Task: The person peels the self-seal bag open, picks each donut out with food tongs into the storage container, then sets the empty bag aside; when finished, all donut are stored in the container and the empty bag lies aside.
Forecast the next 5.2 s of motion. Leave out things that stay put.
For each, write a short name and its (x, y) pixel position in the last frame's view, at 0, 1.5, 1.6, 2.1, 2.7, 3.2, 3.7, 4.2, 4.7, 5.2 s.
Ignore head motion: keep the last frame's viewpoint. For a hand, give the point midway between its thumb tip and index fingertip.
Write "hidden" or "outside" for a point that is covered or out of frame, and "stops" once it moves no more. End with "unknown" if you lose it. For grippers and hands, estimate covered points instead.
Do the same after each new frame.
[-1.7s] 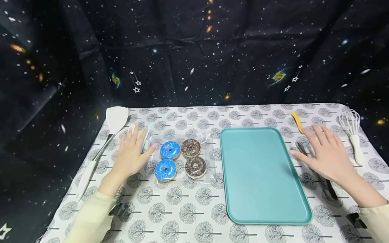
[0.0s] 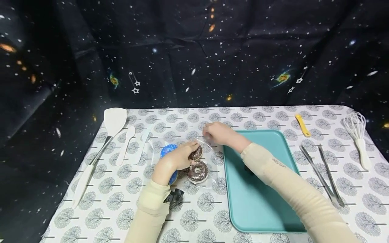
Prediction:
right hand: (204, 136) (208, 152) (209, 153) (215, 156) (209, 167) (214, 162) (217, 162) (207, 174) (217, 177) (232, 177)

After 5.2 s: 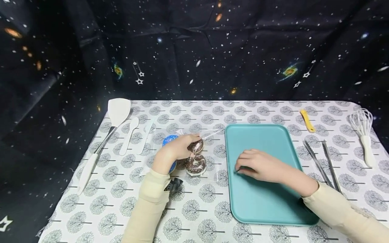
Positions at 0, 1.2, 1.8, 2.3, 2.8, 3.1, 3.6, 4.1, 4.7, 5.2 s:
metal food tongs: (325, 169) (325, 169) (325, 169) (325, 169) (325, 169) (325, 169) (328, 170) (331, 159) (289, 148) (241, 146)
left hand: (196, 146) (209, 148) (211, 151) (212, 144) stops
right hand: (235, 170) (259, 175) (260, 175) (268, 173) (308, 164) (328, 167) (323, 168) (330, 167) (288, 150) (245, 147)

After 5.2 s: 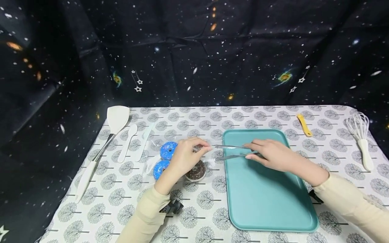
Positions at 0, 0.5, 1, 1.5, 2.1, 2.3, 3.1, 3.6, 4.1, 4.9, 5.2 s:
metal food tongs: (237, 151) (220, 149) (214, 149) (213, 150) (214, 150) (220, 149) (262, 149) (262, 148) (265, 149) (235, 159) (221, 162)
chocolate sprinkled donut: (194, 149) (194, 149) (194, 149) (192, 150) (192, 148) (197, 145) (237, 142) stops
right hand: (242, 152) (222, 148) (219, 149) (218, 151) (220, 153) (226, 152) (266, 154) (266, 153) (269, 151) (241, 156) (228, 159)

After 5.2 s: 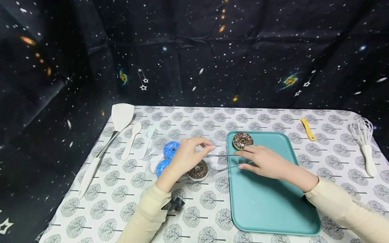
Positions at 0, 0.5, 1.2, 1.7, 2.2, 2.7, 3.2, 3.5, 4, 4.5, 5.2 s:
metal food tongs: (228, 162) (220, 163) (225, 166) (254, 159) (290, 152) (300, 152) (305, 152) (295, 150) (243, 158) (218, 156) (203, 155)
chocolate sprinkled donut: (198, 170) (198, 170) (202, 170) (228, 156) (263, 144) (273, 144) stops
right hand: (233, 160) (226, 161) (232, 164) (261, 160) (297, 155) (303, 155) (308, 155) (298, 155) (247, 161) (221, 158) (204, 157)

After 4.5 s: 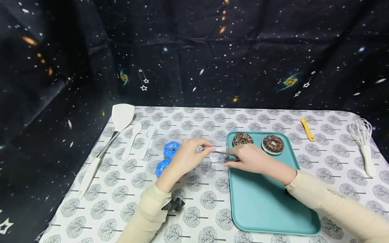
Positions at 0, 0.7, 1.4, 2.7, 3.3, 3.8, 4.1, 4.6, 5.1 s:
metal food tongs: (218, 156) (203, 155) (201, 153) (231, 157) (272, 171) (290, 197) (291, 199) (295, 183) (259, 161)
blue frosted donut: (173, 150) (173, 150) (172, 149) (206, 152) (241, 163) (255, 193) stops
right hand: (221, 158) (204, 157) (200, 157) (240, 162) (281, 178) (296, 200) (297, 202) (298, 186) (264, 165)

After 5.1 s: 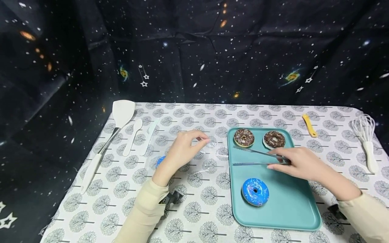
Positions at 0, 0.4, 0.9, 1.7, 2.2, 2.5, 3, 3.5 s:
metal food tongs: (260, 158) (237, 151) (210, 156) (193, 159) (189, 162) (191, 160) (211, 155) (240, 156)
blue frosted donut: (165, 165) (165, 165) (165, 165) (165, 165) (163, 164) (164, 164) (184, 160) (213, 155)
right hand: (265, 161) (244, 152) (216, 154) (198, 158) (194, 159) (197, 157) (218, 158) (250, 161)

